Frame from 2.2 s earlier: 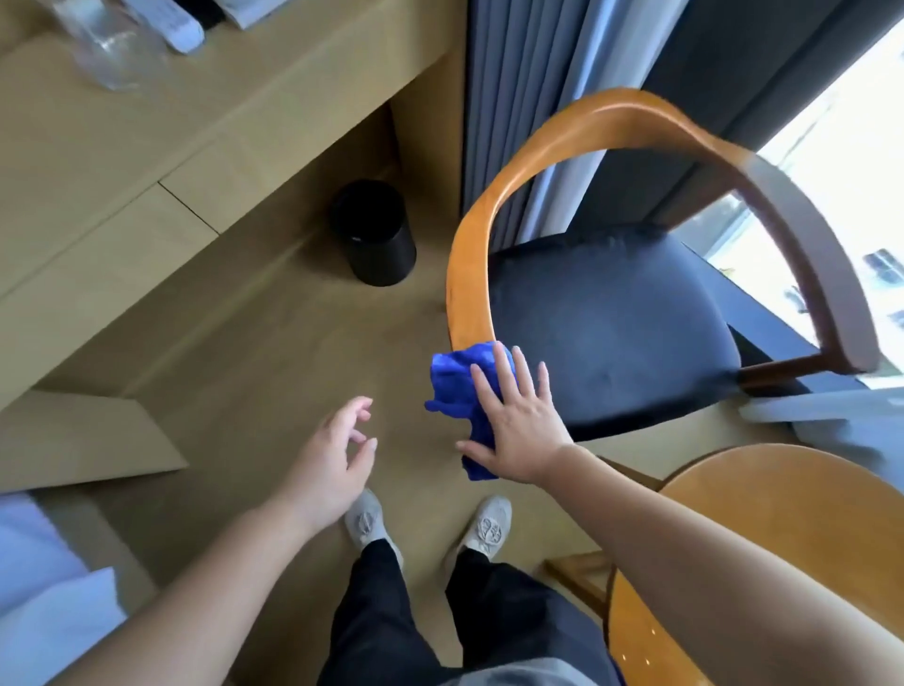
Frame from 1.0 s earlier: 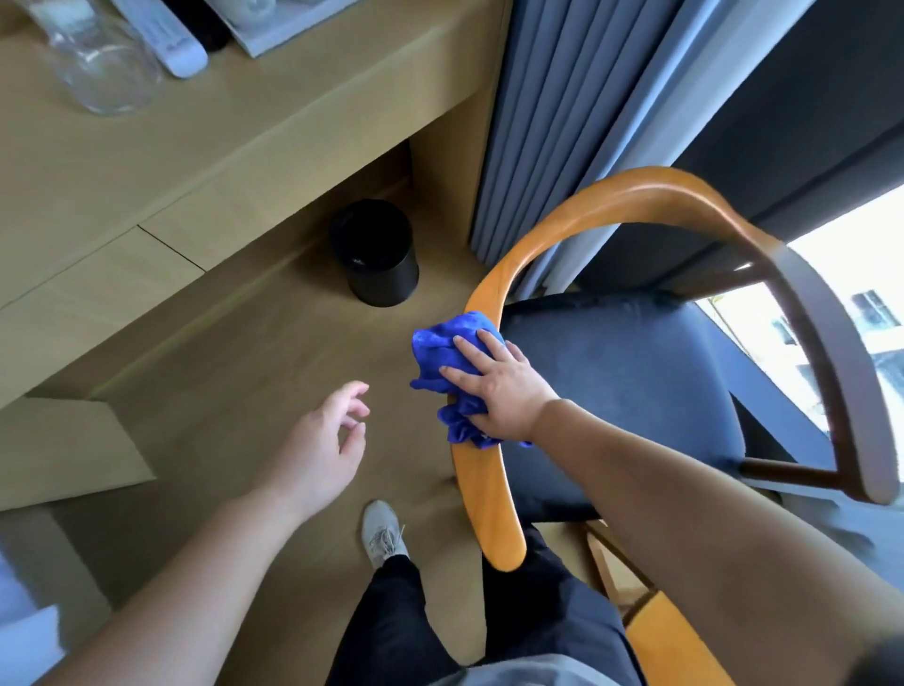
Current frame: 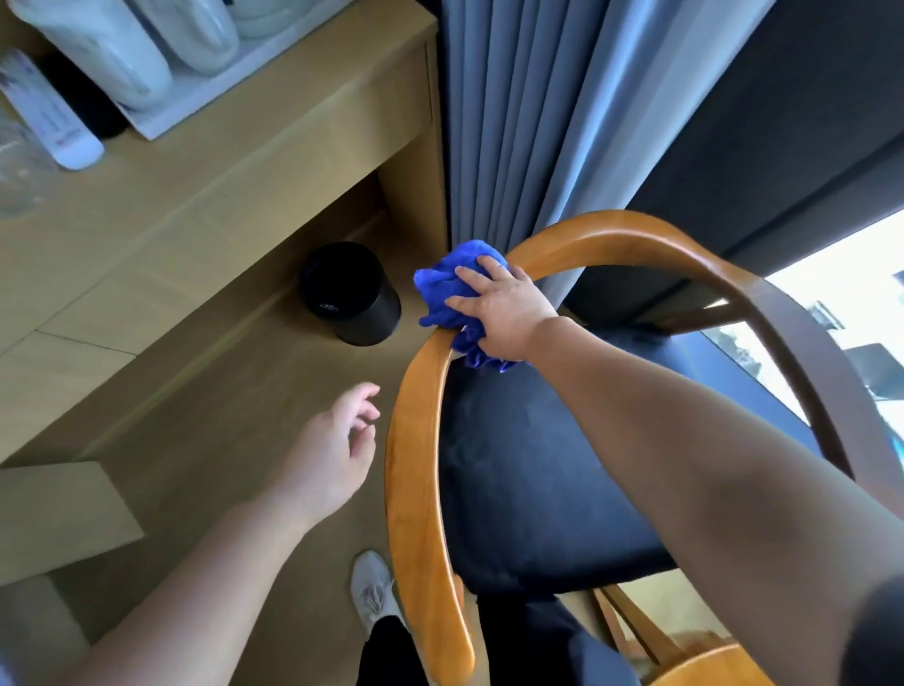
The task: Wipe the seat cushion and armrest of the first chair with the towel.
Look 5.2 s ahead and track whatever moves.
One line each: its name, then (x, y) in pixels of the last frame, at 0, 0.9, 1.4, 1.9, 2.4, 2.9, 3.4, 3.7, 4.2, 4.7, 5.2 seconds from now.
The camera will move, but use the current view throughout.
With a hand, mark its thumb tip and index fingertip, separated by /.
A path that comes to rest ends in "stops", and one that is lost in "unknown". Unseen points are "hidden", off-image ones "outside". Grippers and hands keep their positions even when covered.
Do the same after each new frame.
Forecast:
blue towel: (466, 298) (600, 228) (717, 269) (809, 330) (864, 412) (899, 526) (831, 464) (699, 338) (605, 267) (526, 296) (618, 266)
left hand: (368, 423)/(375, 379) (479, 343)/(486, 303) (554, 347)/(566, 317) (601, 374)/(616, 345) (625, 415)/(645, 386) (631, 469)/(656, 439) (542, 423)/(561, 389) (486, 380)/(497, 340) (444, 368)/(464, 307) (430, 365)/(466, 312) (425, 366)/(463, 312)
right hand: (472, 335)/(445, 295) (602, 262)/(596, 203) (704, 292)/(720, 246) (787, 351)/(811, 311) (835, 426)/(884, 386) (858, 540)/outside (828, 481)/(813, 449) (716, 359)/(698, 336) (591, 269)/(639, 247) (535, 296)/(542, 272) (613, 269)/(624, 250)

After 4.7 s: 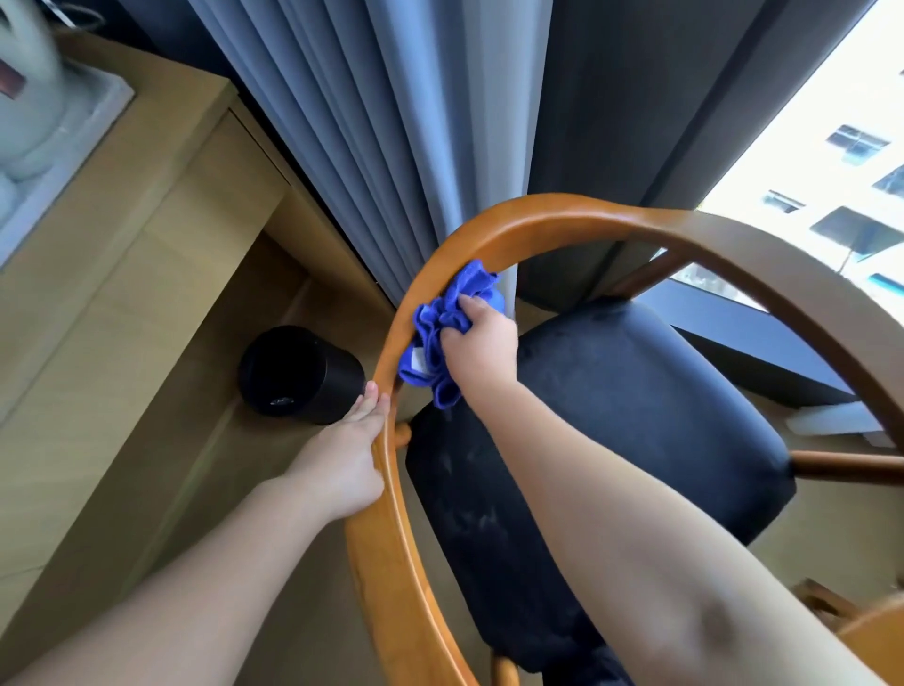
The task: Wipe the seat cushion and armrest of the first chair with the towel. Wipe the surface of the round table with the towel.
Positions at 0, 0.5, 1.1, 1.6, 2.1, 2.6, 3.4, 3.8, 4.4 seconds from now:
blue towel: (446, 331) (533, 260) (405, 491) outside hidden hidden hidden hidden outside
left hand: (364, 456)/(386, 377) (361, 457)/(382, 378) (250, 558)/(276, 470) outside unknown
right hand: (454, 329)/(454, 297) (527, 265)/(532, 240) (412, 487)/(386, 451) outside unknown

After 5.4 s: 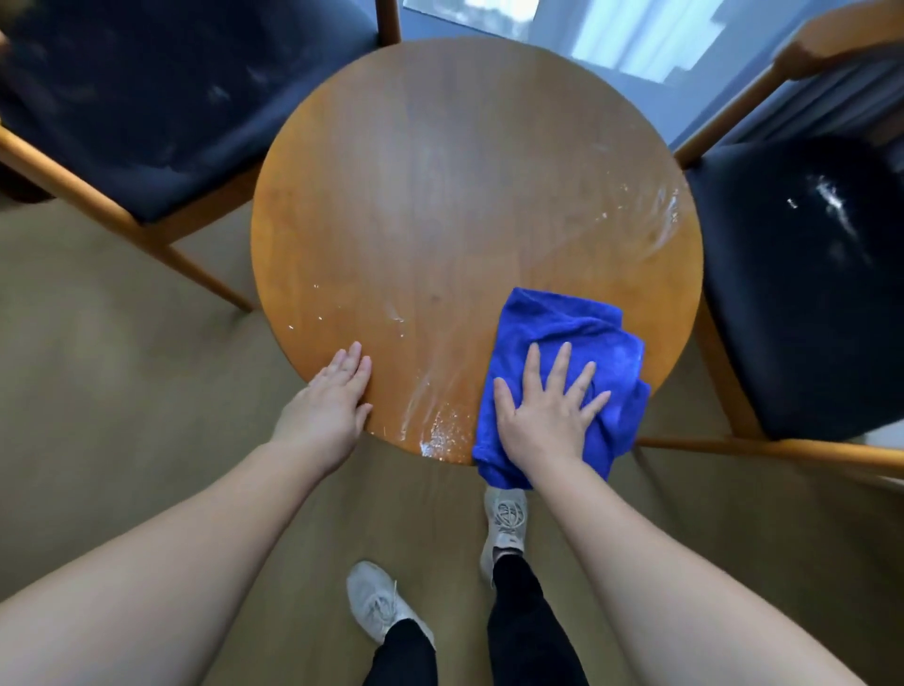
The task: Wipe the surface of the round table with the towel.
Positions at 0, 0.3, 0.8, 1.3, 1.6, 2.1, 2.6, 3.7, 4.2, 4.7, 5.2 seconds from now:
blue towel: (558, 382) (567, 352) (562, 223) (537, 368) (530, 383) (488, 388) (435, 385) (374, 338) (433, 236) (426, 275) (332, 187)
left hand: (372, 392)/(364, 343) (362, 388)/(365, 344) (366, 386)/(364, 341) (364, 386)/(364, 341) (331, 419)/(342, 368) (307, 445)/(338, 373) (254, 456)/(288, 390) (222, 439)/(245, 378) (342, 365)/(313, 307) (337, 367)/(316, 303) (311, 324)/(293, 272)
right hand: (500, 380)/(539, 342) (511, 347)/(525, 311) (512, 230)/(519, 195) (478, 379)/(503, 334) (486, 452)/(488, 359) (397, 464)/(444, 388) (385, 469)/(398, 383) (315, 404)/(288, 360) (380, 259)/(385, 183) (373, 308)/(369, 254) (262, 191)/(289, 134)

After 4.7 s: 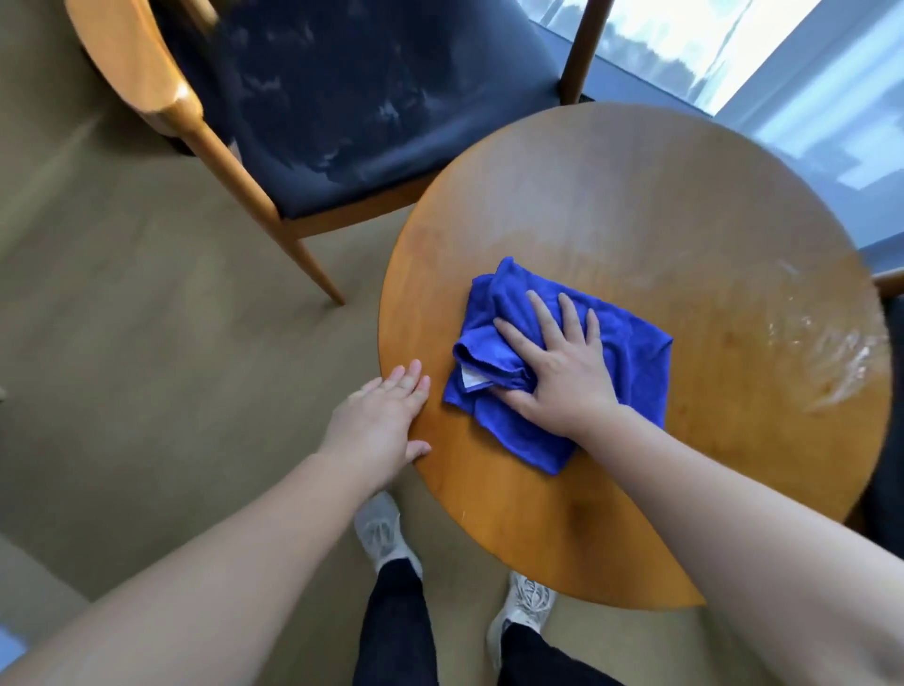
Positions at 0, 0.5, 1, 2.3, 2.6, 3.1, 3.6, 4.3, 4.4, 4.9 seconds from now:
blue towel: (555, 364) (481, 242) (614, 267) (551, 163) (694, 168) (798, 241) (842, 287) (850, 434) (847, 447) (802, 318)
left hand: (435, 434)/(432, 359) (422, 380)/(416, 317) (426, 371)/(415, 316) (484, 340)/(480, 244) (487, 339)/(483, 244) (536, 348)/(567, 258) (616, 394)/(640, 289) stops
right hand: (489, 384)/(498, 321) (412, 231)/(454, 178) (564, 264)/(590, 214) (503, 146)/(518, 103) (650, 148)/(683, 107) (759, 217)/(801, 175) (819, 269)/(863, 221) (837, 407)/outside (818, 415)/(888, 400) (735, 286)/(792, 254)

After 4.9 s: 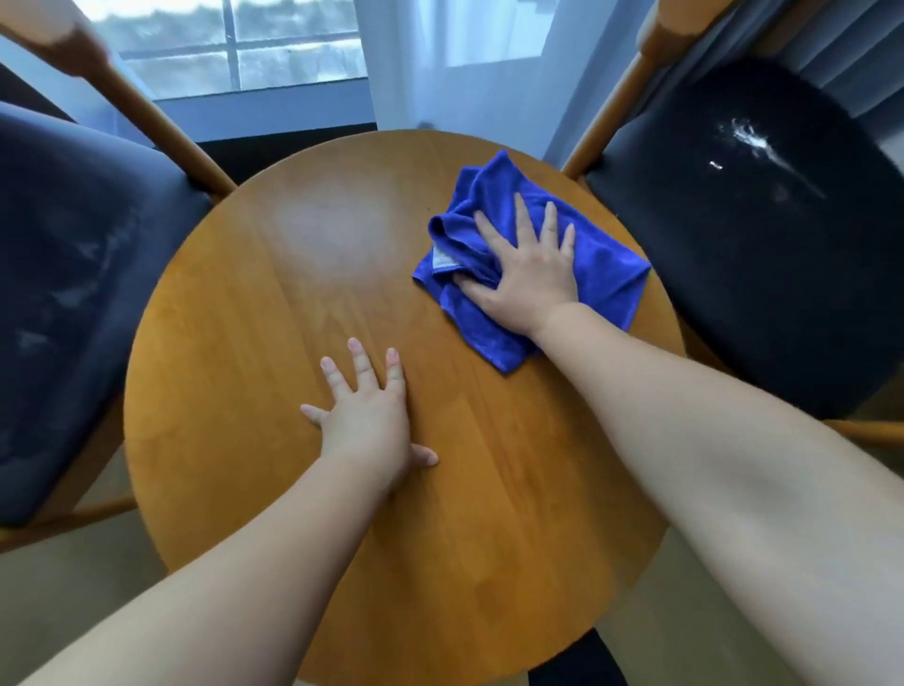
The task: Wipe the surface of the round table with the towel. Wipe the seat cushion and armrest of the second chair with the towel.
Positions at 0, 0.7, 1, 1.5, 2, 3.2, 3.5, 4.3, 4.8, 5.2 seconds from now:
blue towel: (528, 262) (624, 351) (666, 448) outside hidden outside outside (900, 50) (723, 113) (711, 121)
left hand: (438, 455)/(390, 344) (439, 459)/(391, 344) (444, 466)/(400, 359) outside/(830, 512) unknown
right hand: (458, 277)/(482, 211) (582, 364)/(627, 299) (634, 433)/(689, 373) outside/(865, 500) unknown

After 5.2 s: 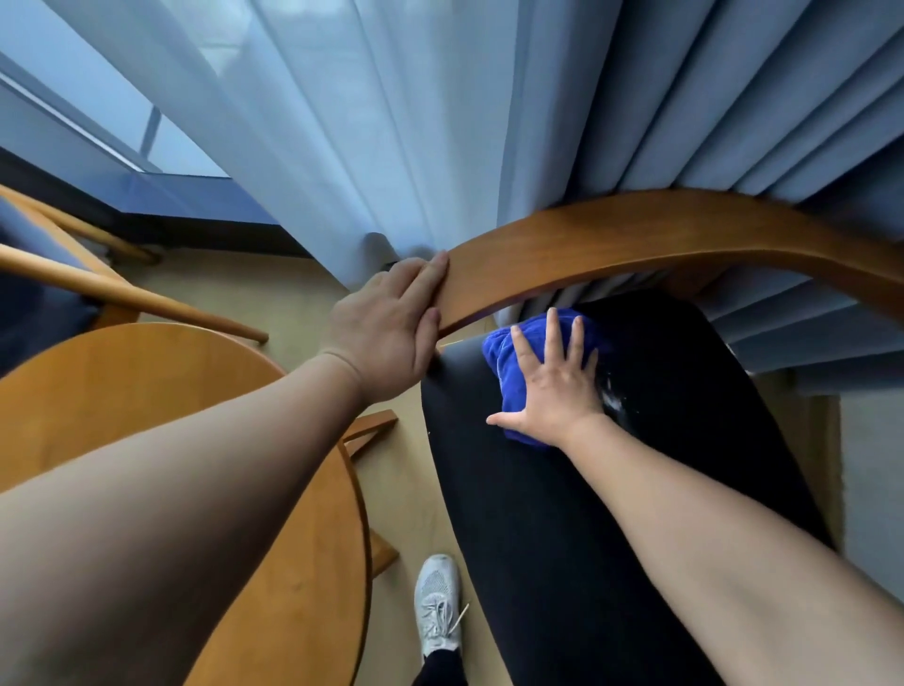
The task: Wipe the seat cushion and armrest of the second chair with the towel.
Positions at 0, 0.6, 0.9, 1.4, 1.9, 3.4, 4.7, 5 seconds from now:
blue towel: (538, 371) (478, 400) (481, 393) (499, 361) (447, 404) (578, 380) (553, 347) (532, 345)
left hand: (438, 308)/(440, 251) (435, 307)/(439, 254) (435, 306)/(439, 254) (433, 306)/(439, 252) (431, 308)/(439, 253) (554, 269)/(545, 207) (547, 280)/(540, 222) (551, 280)/(540, 220)
right hand: (486, 414)/(518, 322) (459, 456)/(452, 379) (485, 441)/(465, 381) (474, 401)/(487, 308) (439, 470)/(422, 406) (575, 444)/(564, 385) (554, 382)/(544, 320) (532, 375)/(518, 316)

